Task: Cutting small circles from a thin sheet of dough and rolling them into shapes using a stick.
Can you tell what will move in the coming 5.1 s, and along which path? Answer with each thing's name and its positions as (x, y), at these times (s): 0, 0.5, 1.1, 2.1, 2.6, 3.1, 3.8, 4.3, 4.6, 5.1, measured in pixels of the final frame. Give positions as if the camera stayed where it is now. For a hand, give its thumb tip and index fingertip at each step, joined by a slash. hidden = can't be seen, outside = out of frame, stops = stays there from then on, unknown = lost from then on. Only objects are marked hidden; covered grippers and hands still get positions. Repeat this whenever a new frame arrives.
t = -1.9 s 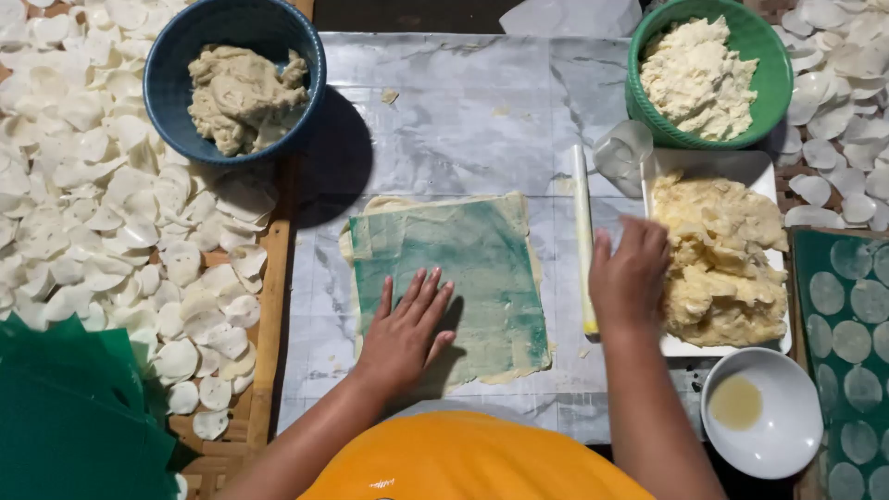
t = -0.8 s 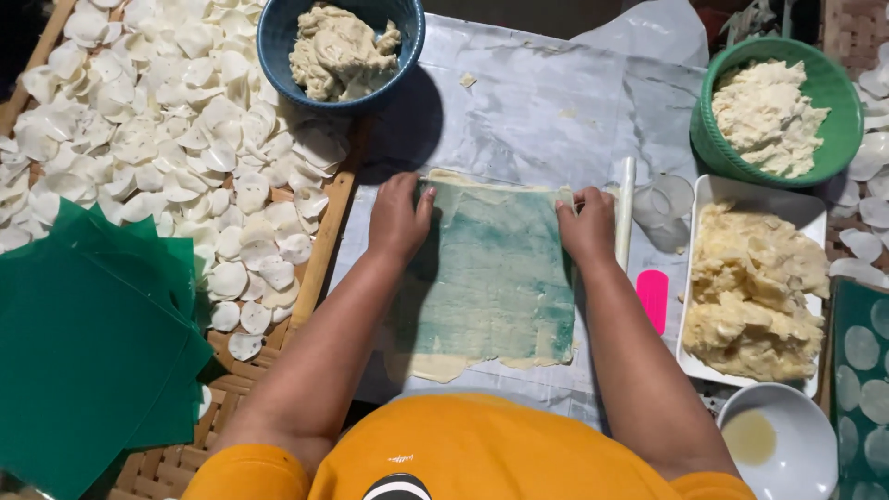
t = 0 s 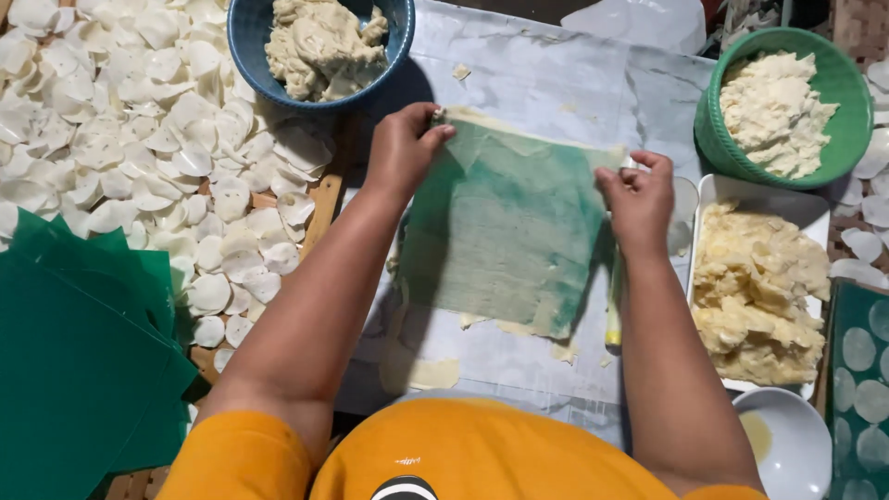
clear plastic cup: (681, 215) (681, 215) (656, 241) (540, 331) (519, 327) (517, 318) (524, 324) (548, 282) (548, 277) (542, 276)
left hand: (455, 134)/(444, 115) (415, 263)/(396, 226) (414, 306)/(410, 269) (418, 307)/(407, 265) (416, 306)/(407, 266) (408, 301)/(407, 265) stops
right hand: (603, 172)/(636, 157) (588, 311)/(588, 301) (664, 227)/(666, 226) (557, 330)/(564, 333) (524, 273)/(530, 284) (533, 271)/(540, 284) (527, 287)/(547, 270) (554, 276)/(571, 237) (552, 275)/(568, 237) (549, 226)/(563, 236)

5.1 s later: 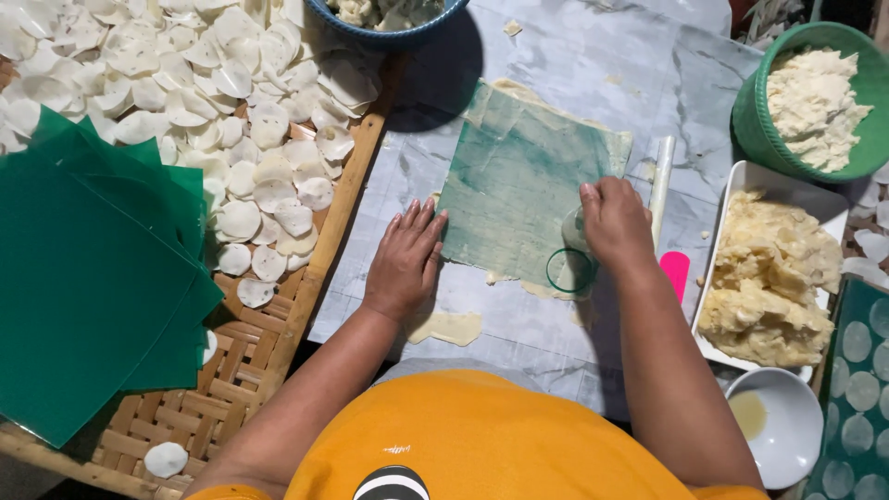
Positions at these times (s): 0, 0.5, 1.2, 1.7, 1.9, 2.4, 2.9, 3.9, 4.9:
clear plastic cup: (579, 231) (575, 230) (573, 229) (599, 206) (601, 191) (596, 189) (589, 189) (605, 192) (612, 154)
right hand: (583, 187)/(593, 200) (593, 197)/(595, 203) (589, 194)/(594, 203) (625, 193)/(623, 189) (623, 176)/(622, 171) (618, 175)/(617, 170) (605, 155)/(609, 151) (611, 188)/(629, 168) (633, 142)/(634, 137)

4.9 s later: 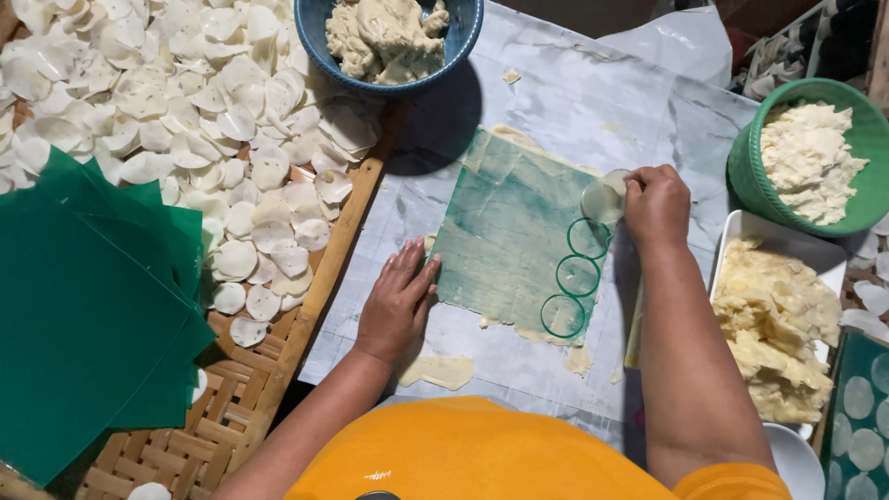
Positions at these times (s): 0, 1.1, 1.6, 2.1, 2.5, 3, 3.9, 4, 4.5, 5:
clear plastic cup: (608, 197) (594, 204) (593, 201) (612, 209) (540, 316) (530, 317) hidden hidden hidden (527, 309)
right hand: (629, 186)/(630, 182) (612, 174)/(609, 183) (611, 169)/(608, 179) (606, 229)/(629, 172) (545, 343)/(545, 285) (535, 342)/(533, 287) (506, 281)/(514, 293) (506, 282)/(515, 291) (507, 284)/(514, 297) (532, 297)/(541, 280)

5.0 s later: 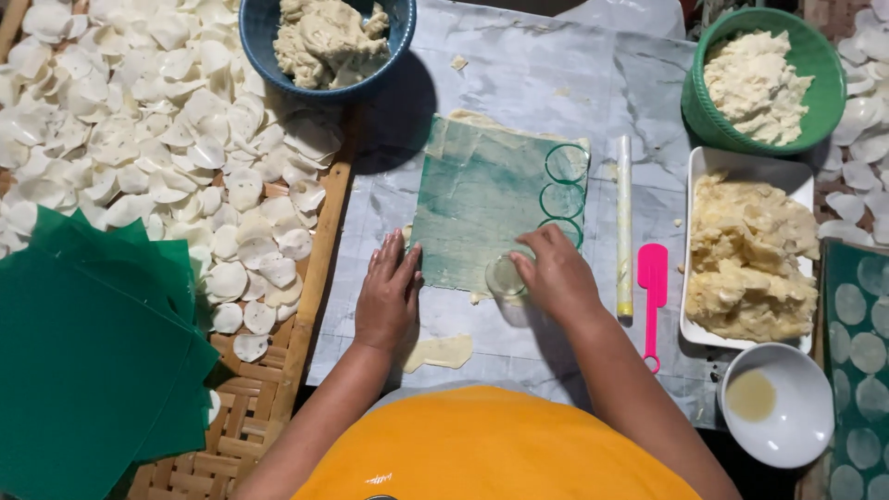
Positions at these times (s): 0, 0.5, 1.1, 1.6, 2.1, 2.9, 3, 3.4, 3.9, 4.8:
clear plastic cup: (511, 274) (527, 235) (522, 235) (519, 233) (521, 233) hidden hidden hidden (522, 236) (527, 196)
right hand: (514, 262)/(520, 244) (547, 220)/(543, 212) (541, 220)/(538, 211) (537, 220)/(535, 213) (539, 221)/(537, 213) (504, 206)/(510, 212) (503, 207)/(510, 213) (504, 206)/(509, 209) (497, 246)/(516, 196) (523, 212)/(522, 164)

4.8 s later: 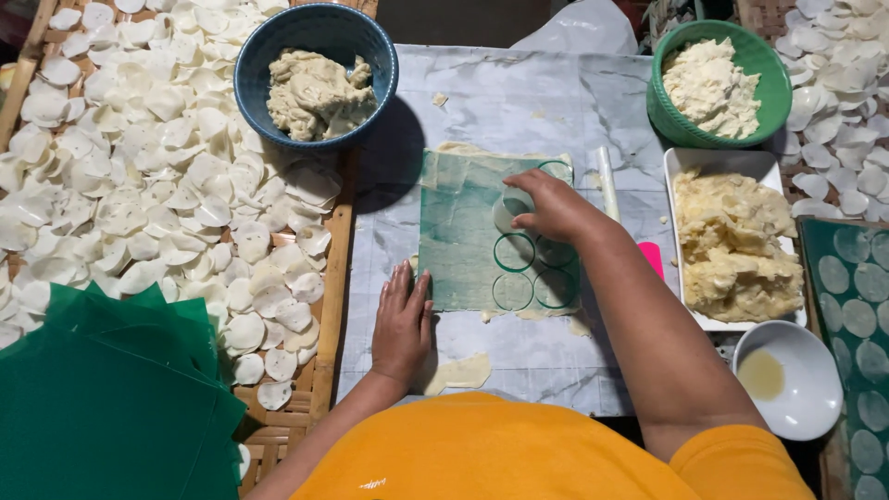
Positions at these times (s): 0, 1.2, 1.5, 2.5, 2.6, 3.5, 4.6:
clear plastic cup: (515, 211) (513, 212) (512, 212) (516, 174) stops
right hand: (514, 227)/(506, 183) (490, 185)/(494, 185) (506, 192)/(501, 177) (529, 158)/(521, 155) (529, 158)/(522, 156) (528, 153)/(522, 132) (532, 158)/(526, 137)

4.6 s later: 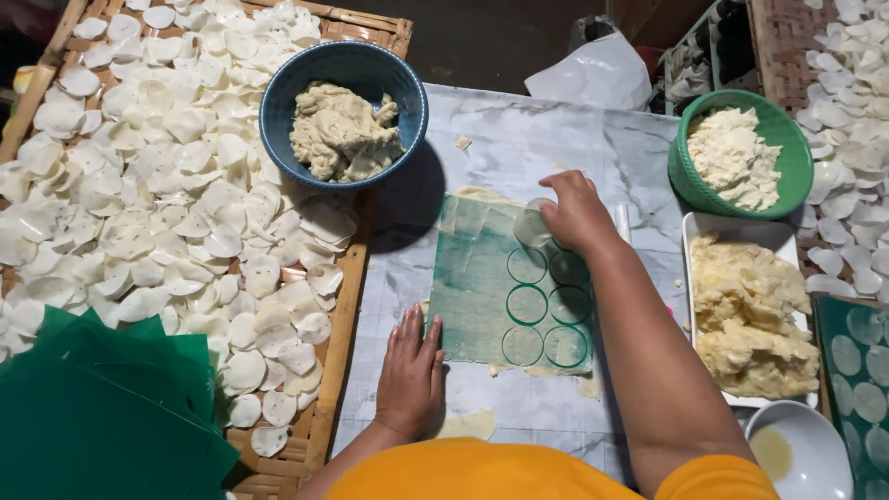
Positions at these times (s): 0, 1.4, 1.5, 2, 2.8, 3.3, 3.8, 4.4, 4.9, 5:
clear plastic cup: (536, 224) (498, 218) (491, 221) (495, 222) (501, 224) (496, 257) (494, 258) stops
right hand: (549, 208)/(543, 185) (504, 191)/(506, 174) (486, 182)/(489, 185) (486, 195)/(484, 194) (519, 207)/(517, 203) (512, 239)/(510, 235) (511, 242)/(508, 236) (473, 225)/(479, 228) (479, 232)/(480, 233) (476, 236)/(476, 235)

